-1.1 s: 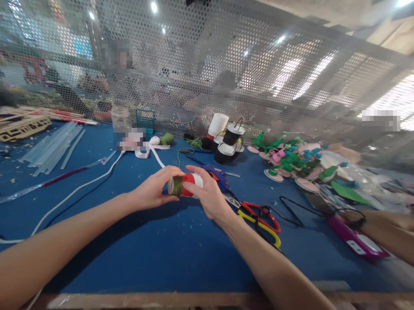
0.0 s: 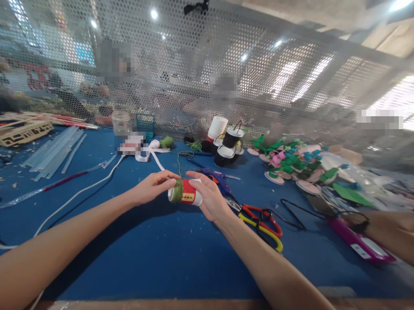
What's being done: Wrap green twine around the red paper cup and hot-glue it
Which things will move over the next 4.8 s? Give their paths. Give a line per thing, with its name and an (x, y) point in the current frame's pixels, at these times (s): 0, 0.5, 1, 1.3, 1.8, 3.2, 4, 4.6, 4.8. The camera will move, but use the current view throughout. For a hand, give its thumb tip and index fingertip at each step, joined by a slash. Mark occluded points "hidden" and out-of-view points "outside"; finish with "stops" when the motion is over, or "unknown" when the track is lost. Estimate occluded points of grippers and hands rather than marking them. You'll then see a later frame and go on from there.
red and white paper cup: (186, 191) (185, 188) (180, 191) (180, 189) (175, 194) (185, 195) stops
blue hot glue gun: (218, 178) (218, 178) (218, 178) (218, 178) (218, 178) (218, 170) (216, 188) (214, 194) (214, 192)
green twine: (178, 190) (177, 185) (175, 191) (173, 187) (166, 194) (176, 192) stops
left hand: (177, 181)/(181, 180) (177, 192)/(179, 178) (176, 202)/(182, 182) (177, 200)/(181, 180) (172, 178)/(170, 182) (174, 204)/(174, 188) stops
right hand: (189, 179)/(188, 174) (198, 167)/(194, 170) (179, 208)/(180, 186) (178, 203)/(179, 182) (175, 205)/(173, 182) (221, 179)/(221, 173) (212, 198)/(210, 200) (210, 202)/(214, 206) (210, 202)/(215, 206)

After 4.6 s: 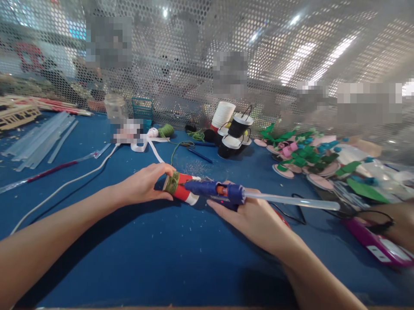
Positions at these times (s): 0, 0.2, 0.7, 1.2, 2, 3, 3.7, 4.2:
blue hot glue gun: (216, 190) (216, 189) (217, 188) (219, 187) (221, 181) (220, 178) (219, 184) (218, 186)
right hand: (211, 199)/(215, 203) (211, 198)/(216, 203) (212, 199)/(215, 202) (214, 196)/(211, 196) (212, 193)/(218, 199) (212, 190)/(226, 202) (215, 195)/(212, 198) (213, 197)/(213, 199)

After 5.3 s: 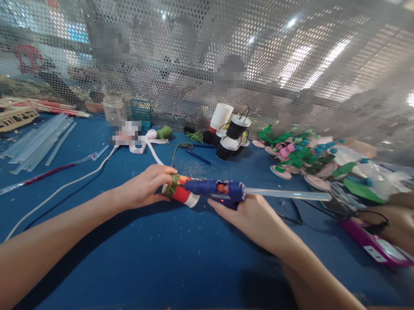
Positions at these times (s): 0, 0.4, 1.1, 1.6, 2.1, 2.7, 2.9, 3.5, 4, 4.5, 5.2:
red and white paper cup: (181, 192) (183, 191) (183, 191) (182, 189) (184, 191) (188, 196) (188, 199) (188, 201) (188, 199) (188, 200) (190, 202)
blue hot glue gun: (217, 189) (218, 179) (219, 183) (226, 157) (217, 166) (228, 171) stops
green twine: (172, 186) (173, 187) (173, 187) (172, 185) (174, 187) (178, 193) (179, 194) (178, 194) (178, 193) (179, 196) (180, 200)
left hand: (169, 196)/(173, 185) (170, 195)/(173, 187) (170, 196)/(173, 186) (167, 195)/(170, 185) (170, 196)/(173, 188) (175, 197)/(176, 192) (176, 198)/(177, 193) (176, 202)/(183, 189) (174, 207)/(184, 182) (175, 211)/(184, 186) (173, 209)/(186, 193)
right hand: (212, 199)/(213, 202) (210, 190)/(221, 201) (210, 194)/(222, 204) (220, 167)/(225, 172) (212, 167)/(223, 174) (171, 168)/(175, 173) (173, 162)/(176, 178) (184, 162)/(183, 171) (197, 158)/(194, 165) (195, 157)/(194, 164) (184, 169)/(187, 176)

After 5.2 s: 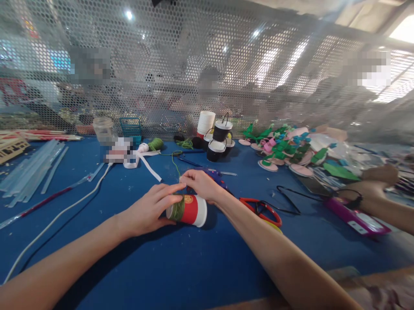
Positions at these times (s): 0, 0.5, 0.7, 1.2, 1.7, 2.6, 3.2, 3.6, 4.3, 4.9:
red and white paper cup: (188, 209) (177, 189) (176, 187) (173, 182) (175, 187) (182, 195) (178, 203) (178, 199) stops
blue hot glue gun: (215, 177) (215, 177) (215, 177) (215, 177) (215, 177) (215, 177) (215, 177) (215, 177) (215, 177) (213, 161)
green twine: (178, 208) (167, 191) (166, 189) (163, 183) (165, 187) (172, 196) (167, 201) stops
left hand: (173, 218)/(183, 201) (173, 204)/(168, 182) (173, 202)/(166, 181) (169, 195)/(160, 177) (174, 199)/(165, 183) (177, 212)/(173, 186) (177, 214)/(174, 191) (175, 209)/(169, 189) (168, 210)/(173, 193) (167, 208)/(172, 193)
right hand: (179, 178)/(182, 185) (190, 165)/(196, 180) (185, 176)/(196, 190) (216, 164)/(216, 172) (177, 199)/(175, 189) (195, 181)/(194, 175) (183, 215)/(175, 193) (182, 210)/(176, 189) (216, 172)/(224, 180) (212, 173)/(215, 174)

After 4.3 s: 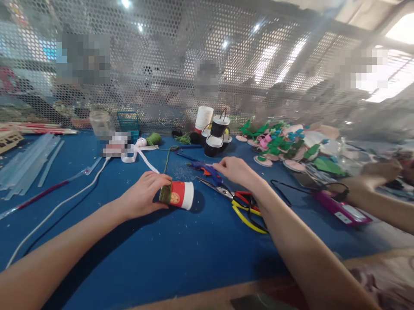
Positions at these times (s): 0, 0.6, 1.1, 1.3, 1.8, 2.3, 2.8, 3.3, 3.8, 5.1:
blue hot glue gun: (209, 171) (210, 153) (203, 177) (202, 180) (200, 183) (202, 178) (202, 181) (203, 174) (202, 175) (200, 185)
left hand: (166, 203)/(171, 186) (165, 201)/(170, 187) (164, 197)/(166, 184) stops
right hand: (212, 166)/(220, 174) (208, 167)/(212, 168) (199, 189)/(203, 194) (199, 191)/(204, 196) (199, 192)/(207, 201) (199, 190)/(205, 197) (199, 190)/(204, 196) (199, 186)/(201, 192) (198, 185)/(201, 194) (200, 195)/(202, 196)

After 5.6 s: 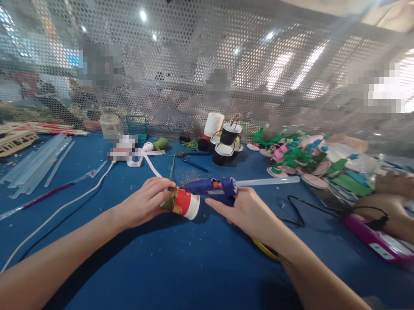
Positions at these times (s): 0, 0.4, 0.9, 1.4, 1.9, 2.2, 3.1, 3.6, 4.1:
blue hot glue gun: (212, 187) (212, 187) (215, 187) (217, 187) (217, 188) (218, 188) (215, 188) (214, 195) (212, 200)
left hand: (170, 204)/(176, 197) (170, 202)/(175, 198) (171, 204)/(176, 200) (171, 203)/(176, 200) (172, 205)/(176, 200) (172, 205)/(178, 200) (171, 204)/(178, 200) (172, 209)/(174, 197) (172, 213)/(174, 196)
right hand: (208, 199)/(214, 207) (208, 198)/(218, 210) (209, 198)/(222, 214) (210, 199)/(224, 215) (211, 201)/(232, 220) (213, 203)/(231, 219) (212, 202)/(221, 214) (210, 207)/(216, 217) (209, 211)/(213, 219)

